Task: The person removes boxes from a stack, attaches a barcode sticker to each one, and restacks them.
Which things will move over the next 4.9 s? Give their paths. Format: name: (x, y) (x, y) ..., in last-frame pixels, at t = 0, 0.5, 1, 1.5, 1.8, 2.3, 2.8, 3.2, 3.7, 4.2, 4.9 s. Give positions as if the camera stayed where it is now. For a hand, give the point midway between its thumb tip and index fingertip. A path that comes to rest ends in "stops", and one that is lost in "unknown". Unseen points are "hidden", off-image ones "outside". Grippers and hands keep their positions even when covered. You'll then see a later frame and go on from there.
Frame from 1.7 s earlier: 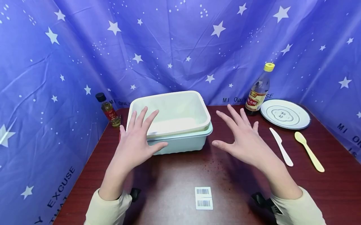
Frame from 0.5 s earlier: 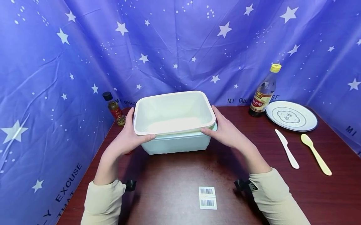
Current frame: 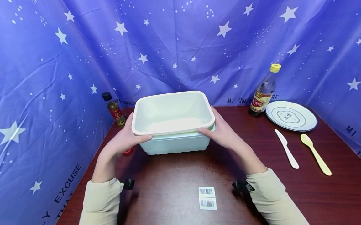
white plastic tub: (174, 114) (173, 115) (173, 109) (173, 101) (174, 97) (187, 91) (210, 92) (230, 91) (252, 91) (277, 91) (266, 102)
left hand: (148, 123) (148, 122) (144, 115) (140, 110) (140, 107) (146, 104) (166, 103) (182, 101) (201, 100) (219, 100) (220, 104)
right hand: (205, 116) (205, 115) (208, 111) (214, 106) (219, 104) (233, 101) (256, 104) (276, 104) (300, 104) (324, 106) (306, 107)

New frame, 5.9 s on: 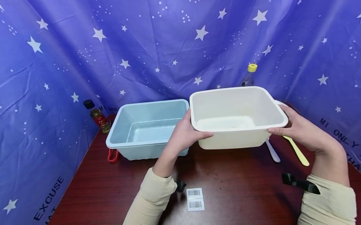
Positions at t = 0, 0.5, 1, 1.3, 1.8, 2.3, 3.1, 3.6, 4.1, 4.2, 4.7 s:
blue sticker backing sheet: (195, 199) (195, 199) (195, 199) (195, 199) (195, 199) (195, 199) (195, 199) (194, 189) (192, 172) stops
white barcode sticker: (194, 193) (194, 193) (194, 193) (194, 193) (194, 193) (194, 193) (194, 193) (194, 183) (192, 168) (192, 167) (197, 160)
white barcode sticker: (196, 204) (196, 204) (196, 204) (196, 204) (196, 204) (196, 204) (196, 204) (194, 195) (193, 177) stops
left hand: (209, 121) (208, 124) (210, 116) (205, 118) (188, 136) (185, 162) (191, 185) (195, 185) (193, 167) (193, 165) (190, 166)
right hand: (271, 118) (270, 123) (273, 117) (273, 106) (228, 140) (206, 166) (200, 188) (201, 184) (195, 172) (194, 171) (204, 162)

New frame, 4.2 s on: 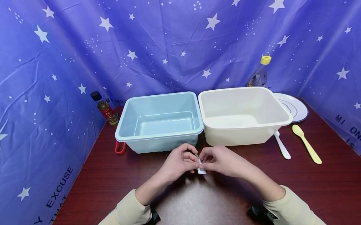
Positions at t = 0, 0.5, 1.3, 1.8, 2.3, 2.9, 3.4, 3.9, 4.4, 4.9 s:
blue sticker backing sheet: (201, 167) (202, 166) (202, 182) stops
white barcode sticker: (200, 162) (206, 156) (205, 172) (218, 164) (226, 151) (244, 145) (253, 141) (254, 137) (253, 136) (251, 135)
white barcode sticker: (202, 171) (202, 171) (200, 185) stops
left hand: (202, 161) (199, 162) (210, 166) (212, 163) (220, 154) (238, 150) (251, 148) (253, 148) (255, 149) (242, 152)
right hand: (202, 167) (213, 158) (213, 169) (220, 160) (237, 151) (255, 144) (263, 143) (263, 141) (263, 141) (254, 147)

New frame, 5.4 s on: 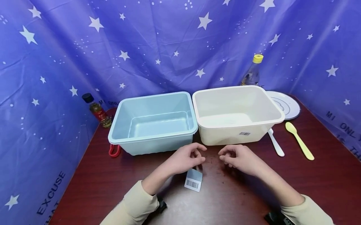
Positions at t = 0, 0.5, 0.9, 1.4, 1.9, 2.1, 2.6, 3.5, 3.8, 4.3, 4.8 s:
blue sticker backing sheet: (193, 180) (193, 180) (192, 180) (193, 171) (193, 164) (193, 163) (193, 163) (191, 168) (190, 173) stops
white barcode sticker: (192, 184) (192, 184) (192, 185) (193, 175) (194, 167) (194, 167) (194, 168) (200, 166) (202, 164) (203, 163) (200, 159)
left hand: (209, 155) (193, 164) (193, 172) (194, 164) (194, 155) (194, 155) (195, 156) (189, 161) (189, 164) (200, 163) (196, 158)
right hand: (223, 158) (209, 158) (202, 159) (200, 165) (195, 164) (194, 166) (195, 167) (205, 165) (205, 163) (206, 161) (204, 152)

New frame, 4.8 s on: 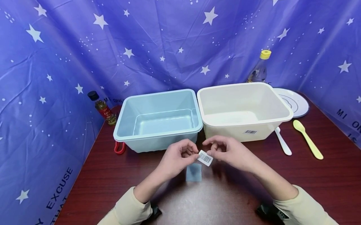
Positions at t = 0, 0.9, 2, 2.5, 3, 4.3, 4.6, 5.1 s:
white barcode sticker: (205, 158) (198, 147) (163, 148) (157, 142) stops
left hand: (201, 156) (192, 148) (162, 156) (157, 150) (157, 151) (191, 144) (201, 137) (213, 126)
right hand: (209, 151) (208, 149) (172, 155) (166, 150) (170, 151) (202, 141) (213, 130) (236, 115)

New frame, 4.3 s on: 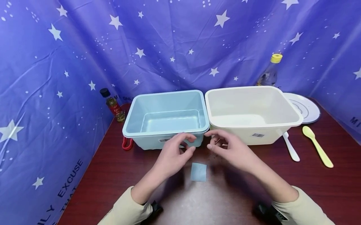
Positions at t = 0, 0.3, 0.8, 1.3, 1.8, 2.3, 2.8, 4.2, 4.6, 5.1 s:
white plastic tub: (250, 115) (250, 115) (250, 115) (250, 115) (250, 115) (252, 115) (259, 119) (263, 116) (272, 105) (279, 85)
white barcode sticker: (258, 135) (258, 135) (258, 135) (258, 135) (258, 135) (258, 135) (258, 135) (273, 138) (280, 134) hidden
left hand: (198, 144) (208, 138) (221, 127) (225, 119) (223, 117) (220, 124) (229, 122) (237, 119) (238, 112) (227, 103)
right hand: (209, 141) (220, 132) (244, 118) (270, 112) (295, 107) (292, 122) (309, 120) (304, 117) (317, 111) (333, 105)

